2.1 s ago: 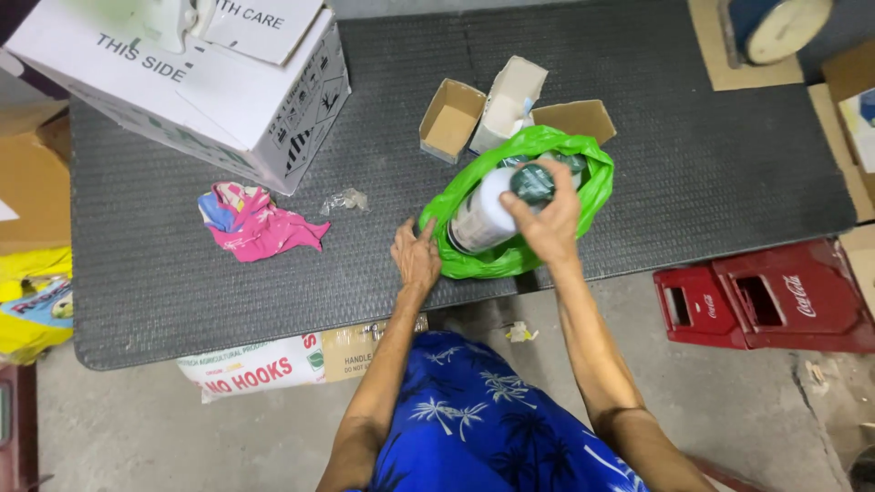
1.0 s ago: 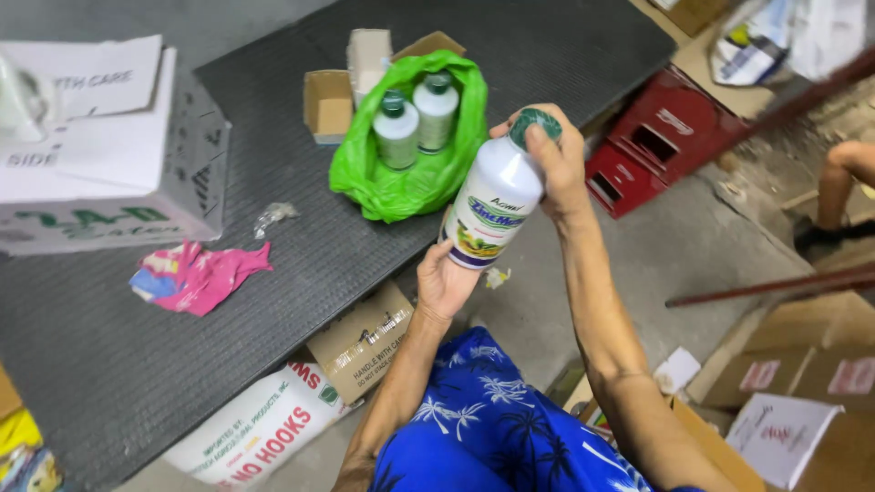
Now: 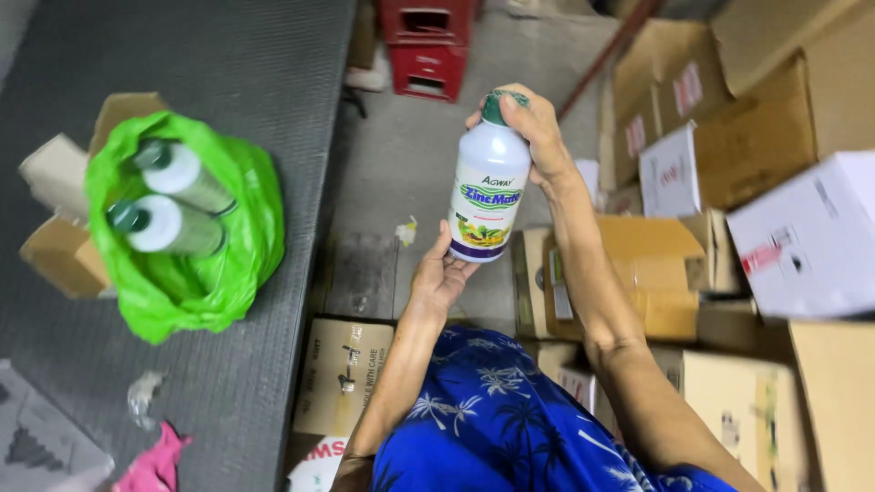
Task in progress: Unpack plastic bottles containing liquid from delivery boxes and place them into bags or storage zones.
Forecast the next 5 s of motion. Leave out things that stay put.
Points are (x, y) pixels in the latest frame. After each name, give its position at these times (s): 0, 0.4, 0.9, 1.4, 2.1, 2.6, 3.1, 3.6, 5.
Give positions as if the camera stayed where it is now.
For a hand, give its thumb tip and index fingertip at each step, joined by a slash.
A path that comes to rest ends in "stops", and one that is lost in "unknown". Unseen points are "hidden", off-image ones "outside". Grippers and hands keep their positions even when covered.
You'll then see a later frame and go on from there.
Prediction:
white plastic bottle with green cap: (488, 182) (567, 179) (710, 168) (833, 197) outside outside outside outside outside
left hand: (444, 225)/(462, 227) (501, 215)/(516, 225) (606, 198)/(618, 214) (713, 209)/(715, 229) (827, 270)/(831, 292) outside outside outside outside
right hand: (504, 100)/(489, 106) (613, 107)/(591, 112) (790, 106)/(759, 101) outside outside outside outside outside outside

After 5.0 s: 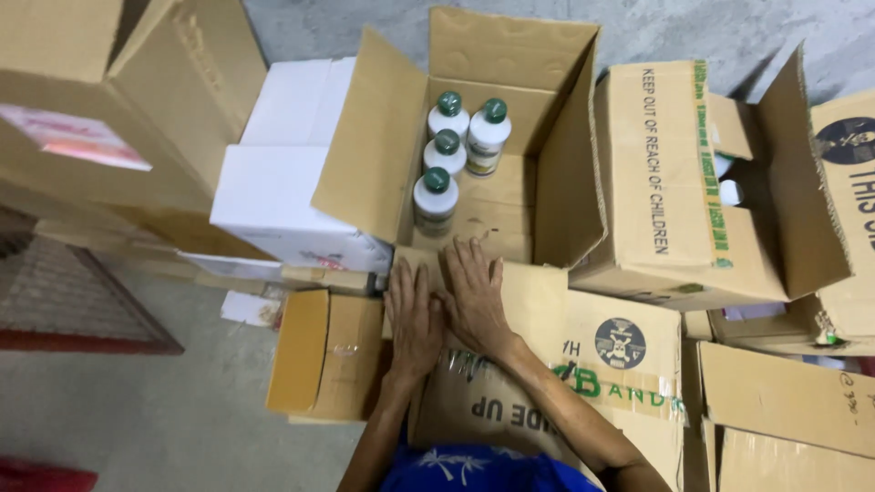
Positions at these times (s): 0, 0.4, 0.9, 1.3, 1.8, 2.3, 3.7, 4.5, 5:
left hand: (436, 298)/(419, 266) (410, 384)/(389, 346) (404, 400)/(370, 363) (364, 453)/(314, 440) outside outside outside outside outside
right hand: (442, 293)/(451, 249) (414, 375)/(411, 328) (428, 297)/(446, 248) (356, 455)/(321, 419) outside outside outside outside outside

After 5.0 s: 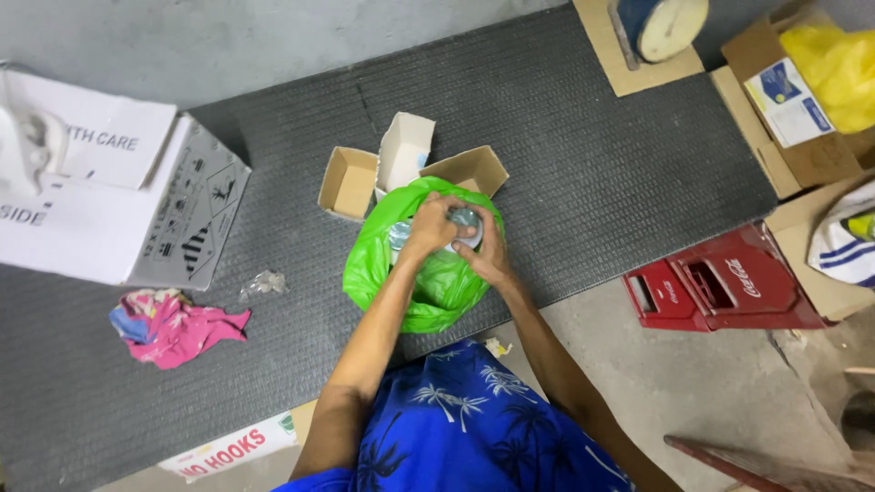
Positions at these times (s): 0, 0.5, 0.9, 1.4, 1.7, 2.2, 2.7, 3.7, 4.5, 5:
white plastic bottle with green cap: (462, 230) (478, 224) (487, 262) (571, 308) (636, 407) outside outside outside outside outside
left hand: (471, 232)/(463, 206) (455, 214)/(457, 210) (427, 244)/(463, 254) (498, 318)/(497, 266) (539, 351)/(578, 357) (635, 473)/(651, 490) outside outside outside outside
right hand: (455, 245)/(471, 205) (467, 226)/(488, 203) (512, 275)/(518, 236) (664, 292)/(636, 265) (741, 415)/(690, 355) outside outside outside outside outside

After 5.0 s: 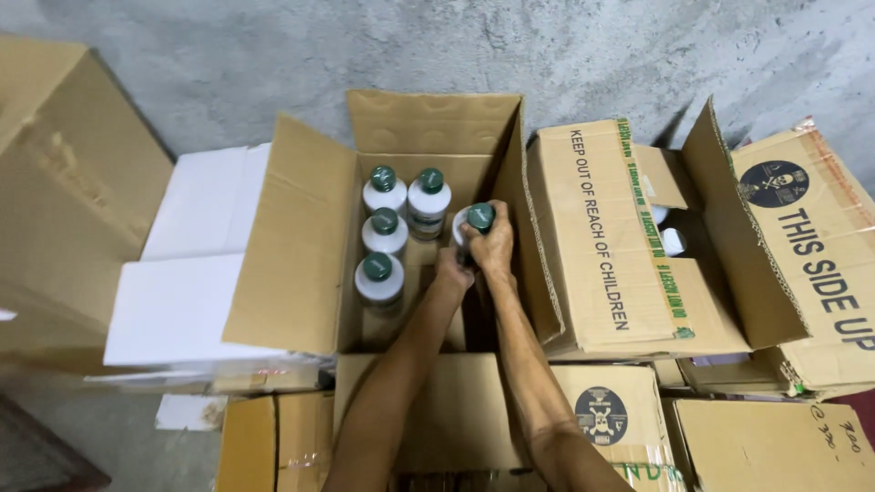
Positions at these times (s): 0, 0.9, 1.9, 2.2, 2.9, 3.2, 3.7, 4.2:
white plastic bottle with green cap: (472, 234) (454, 159) (469, 189) (469, 189) (469, 189) (469, 189) hidden hidden
left hand: (454, 234)/(466, 232) (445, 194)/(446, 184) (381, 367)/(354, 330) (346, 388)/(312, 358) (340, 491)/(289, 484) outside outside outside
right hand: (462, 224)/(483, 206) (455, 179)/(472, 138) (394, 376)/(394, 327) (352, 394)/(354, 348) outside/(319, 449) outside outside outside

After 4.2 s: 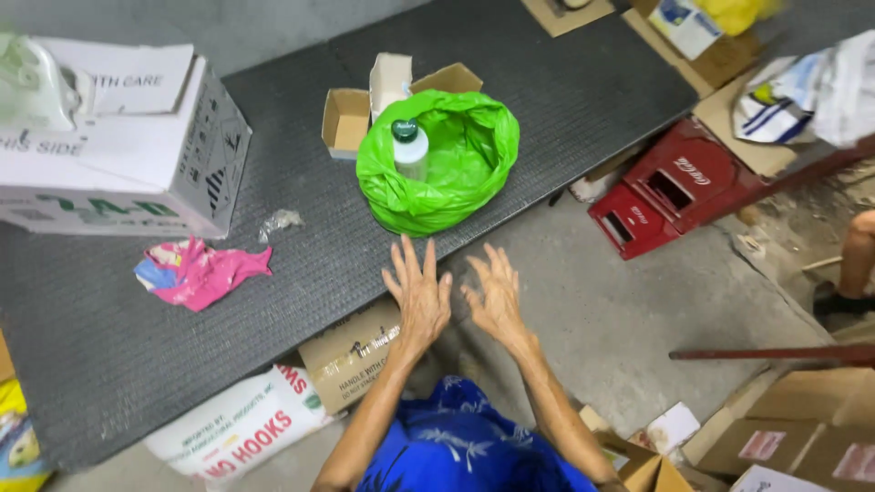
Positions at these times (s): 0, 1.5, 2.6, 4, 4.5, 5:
white plastic bottle with green cap: (409, 150) (400, 125) (508, 90) outside outside outside
left hand: (447, 276)/(427, 241) (397, 183)/(380, 139) (443, 115)/(473, 103) (747, 330)/(749, 344) (806, 421)/(810, 441) outside
right hand: (465, 291)/(470, 258) (391, 122)/(398, 95) (541, 30)/(548, 10) outside outside outside

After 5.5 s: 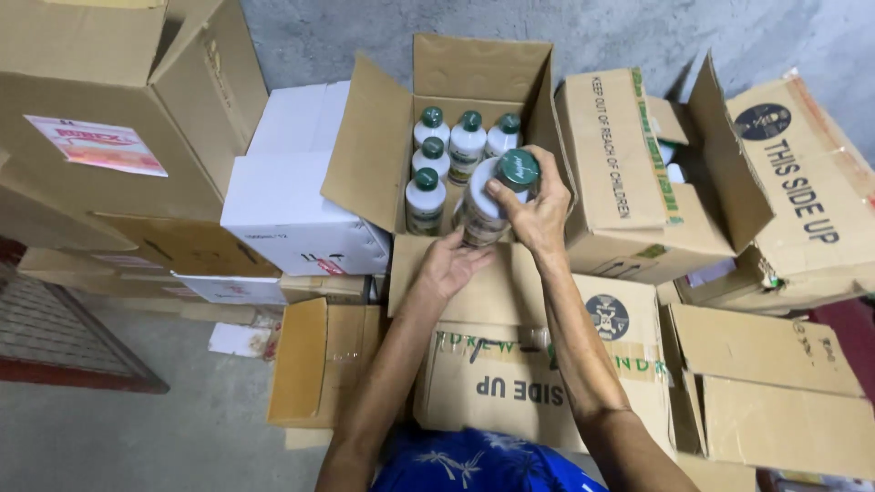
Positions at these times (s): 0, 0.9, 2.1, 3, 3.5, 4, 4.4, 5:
white plastic bottle with green cap: (494, 198) (473, 69) (480, 96) stops
white plastic bottle with green cap: (425, 200) (425, 200) (425, 200) (459, 156) (491, 166) (484, 150) (516, 95) (516, 95)
left hand: (460, 227)/(480, 229) (453, 148)/(463, 139) (453, 222)/(448, 198) (433, 202)/(446, 199) (477, 238)/(486, 233) (466, 233)/(470, 227) (448, 239)/(450, 235) (437, 280)/(415, 250)
right hand: (489, 184)/(519, 152) (456, 123)/(470, 103) (471, 210)/(471, 186) (446, 204)/(455, 175) (481, 225)/(489, 195) (476, 218)/(479, 181) (487, 243)/(489, 209) (449, 281)/(448, 242)

